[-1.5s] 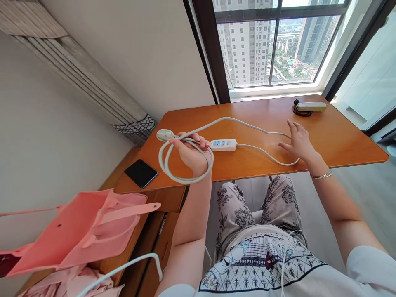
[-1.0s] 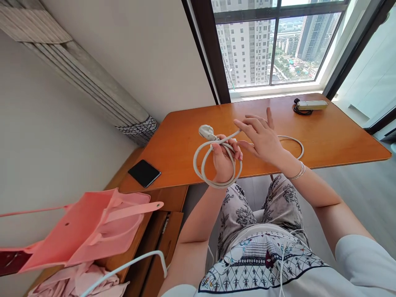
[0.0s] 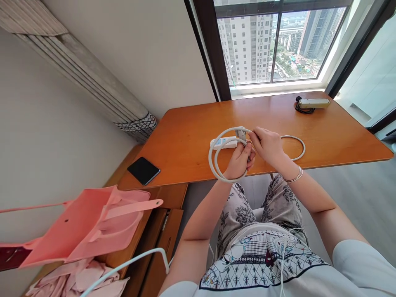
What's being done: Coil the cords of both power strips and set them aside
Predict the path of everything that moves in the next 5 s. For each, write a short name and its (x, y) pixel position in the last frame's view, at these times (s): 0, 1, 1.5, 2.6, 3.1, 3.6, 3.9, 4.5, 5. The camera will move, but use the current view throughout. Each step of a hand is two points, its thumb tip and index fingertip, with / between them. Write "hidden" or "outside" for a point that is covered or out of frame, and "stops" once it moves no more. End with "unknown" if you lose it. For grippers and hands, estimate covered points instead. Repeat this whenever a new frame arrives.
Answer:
white power strip with white cord: (233, 147) (224, 147) (219, 147) (223, 147) (223, 149) (239, 143) (245, 144) stops
left hand: (254, 141)/(251, 147) (229, 127)/(239, 137) (213, 119)/(226, 130) (224, 123)/(231, 132) (224, 126)/(231, 134) (241, 130)/(238, 139) (243, 133)/(242, 141) (248, 136)/(246, 139) (238, 132)/(248, 144)
right hand: (248, 132)/(252, 140) (253, 150)/(247, 136) (241, 170)/(238, 145) (227, 182)/(220, 163) (226, 178)/(225, 173) (251, 152)/(248, 160) (268, 135)/(264, 146) (262, 139)/(252, 128) (264, 137)/(253, 129)

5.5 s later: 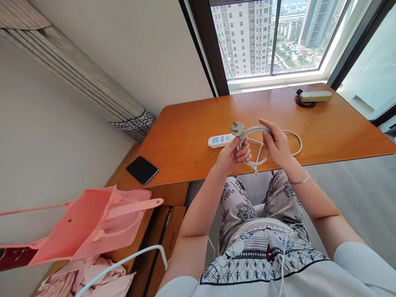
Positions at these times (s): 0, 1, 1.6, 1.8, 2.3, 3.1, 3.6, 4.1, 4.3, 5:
left hand: (241, 129)/(245, 146) (236, 131)/(245, 138) (236, 135)/(237, 124) (237, 137)/(238, 123) (236, 135)/(244, 128) (241, 130)/(248, 143) (240, 129)/(245, 145) (247, 134)/(254, 143) (248, 136)/(251, 139) (228, 127)/(234, 142)
right hand: (264, 132)/(258, 121) (267, 134)/(262, 131) (266, 139)/(261, 125) (267, 137)/(263, 125) (275, 130)/(272, 122) (273, 134)/(268, 128) (266, 135)/(267, 119) (256, 132)/(251, 126) (257, 132)/(252, 127) (272, 141)/(267, 135)

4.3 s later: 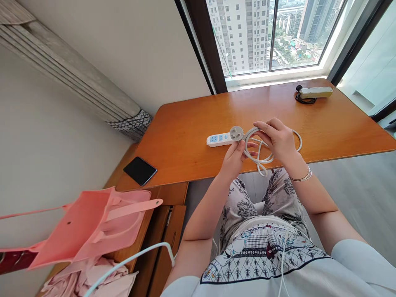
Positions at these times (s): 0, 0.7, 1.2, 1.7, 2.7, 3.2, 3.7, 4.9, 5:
white power strip with white cord: (249, 143) (245, 138) (232, 136) (244, 144) (247, 144) (247, 144) (249, 147) (244, 142) (237, 139)
left hand: (247, 135)/(250, 137) (226, 126)/(233, 141) (206, 128)/(219, 142) (228, 133)/(234, 147) (249, 140)/(245, 150) (252, 148)/(245, 152) (248, 154)/(253, 139) (245, 128)/(241, 137) (235, 121)/(233, 131)
right hand: (256, 130)/(251, 125) (271, 140)/(267, 133) (258, 157)/(245, 163) (273, 133)/(273, 135) (258, 154)/(253, 144) (260, 154)/(256, 148) (261, 158)/(254, 154) (255, 151)/(243, 147) (244, 167)/(237, 158)

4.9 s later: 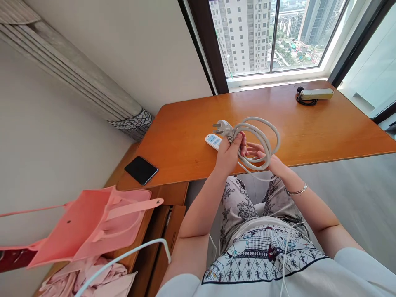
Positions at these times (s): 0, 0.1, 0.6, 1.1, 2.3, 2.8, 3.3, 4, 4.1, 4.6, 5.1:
white power strip with white cord: (245, 142) (239, 139) (230, 139) (244, 144) (249, 148) (251, 147) (250, 148) (246, 144) (246, 144) (249, 143) (237, 129)
left hand: (247, 128)/(242, 137) (237, 121)/(235, 132) (218, 122)/(219, 128) (238, 135)/(238, 140) (255, 142)/(257, 142) (259, 143)/(251, 147) (259, 144)/(255, 152) (241, 133)/(245, 139) (242, 133)/(246, 140) (249, 137)/(251, 142) (219, 125)/(227, 132)
right hand: (256, 152)/(244, 147) (245, 167)/(237, 158) (265, 156)/(259, 157) (265, 144)/(266, 149) (270, 133)/(271, 141) (267, 139)/(266, 126) (263, 138)/(261, 134) (272, 133)/(268, 137) (272, 132)/(269, 138) (281, 127)/(275, 148) (247, 153)/(236, 163)

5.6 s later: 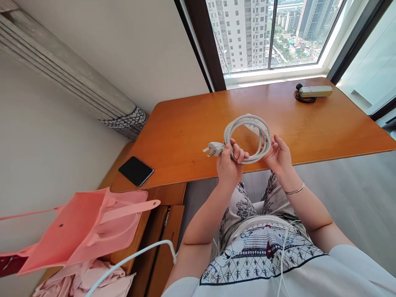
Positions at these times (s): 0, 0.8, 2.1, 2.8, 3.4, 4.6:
white power strip with white cord: (246, 136) (259, 136) (264, 141) (258, 141) (256, 148) (254, 149)
left hand: (229, 136)/(233, 143) (238, 141)/(240, 147) (248, 160)/(250, 137) (246, 146)/(232, 143) (236, 141)/(240, 139) (245, 151)/(231, 136)
right hand: (272, 132)/(272, 135) (273, 137)/(276, 134) (267, 145)/(275, 145) (258, 156)/(269, 139) (269, 147)/(270, 138) (262, 147)/(272, 137)

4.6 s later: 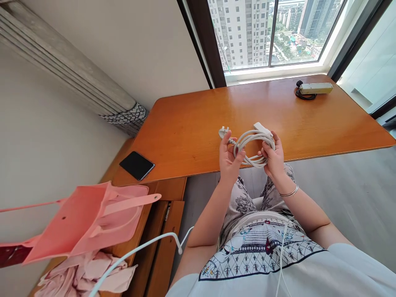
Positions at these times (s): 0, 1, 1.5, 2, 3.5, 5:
white power strip with white cord: (254, 144) (255, 143) (262, 142) (257, 141) (257, 145) (259, 148)
left hand: (244, 146)/(230, 132) (235, 136)/(239, 148) (233, 136)/(237, 148) (238, 137)/(239, 150) (242, 138)/(247, 149) (255, 141)/(252, 150)
right hand: (261, 143)/(271, 133) (264, 143)/(265, 146) (265, 148)/(268, 141) (263, 150)/(265, 135) (261, 156)/(264, 138) (260, 150)/(259, 136)

